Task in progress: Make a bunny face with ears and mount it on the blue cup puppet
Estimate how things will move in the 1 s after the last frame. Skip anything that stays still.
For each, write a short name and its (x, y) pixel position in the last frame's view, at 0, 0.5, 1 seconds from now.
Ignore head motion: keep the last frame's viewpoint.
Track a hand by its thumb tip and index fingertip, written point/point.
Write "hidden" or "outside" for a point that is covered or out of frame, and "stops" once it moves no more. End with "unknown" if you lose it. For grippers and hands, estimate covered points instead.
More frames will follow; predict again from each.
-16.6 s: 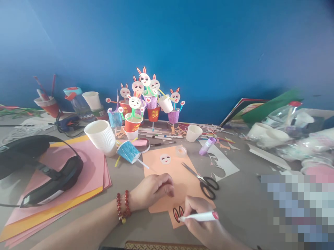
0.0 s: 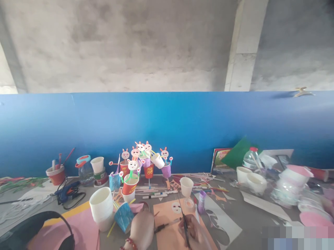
left hand: (158, 215)/(156, 208) (157, 217)/(160, 224) (168, 224)/(170, 237)

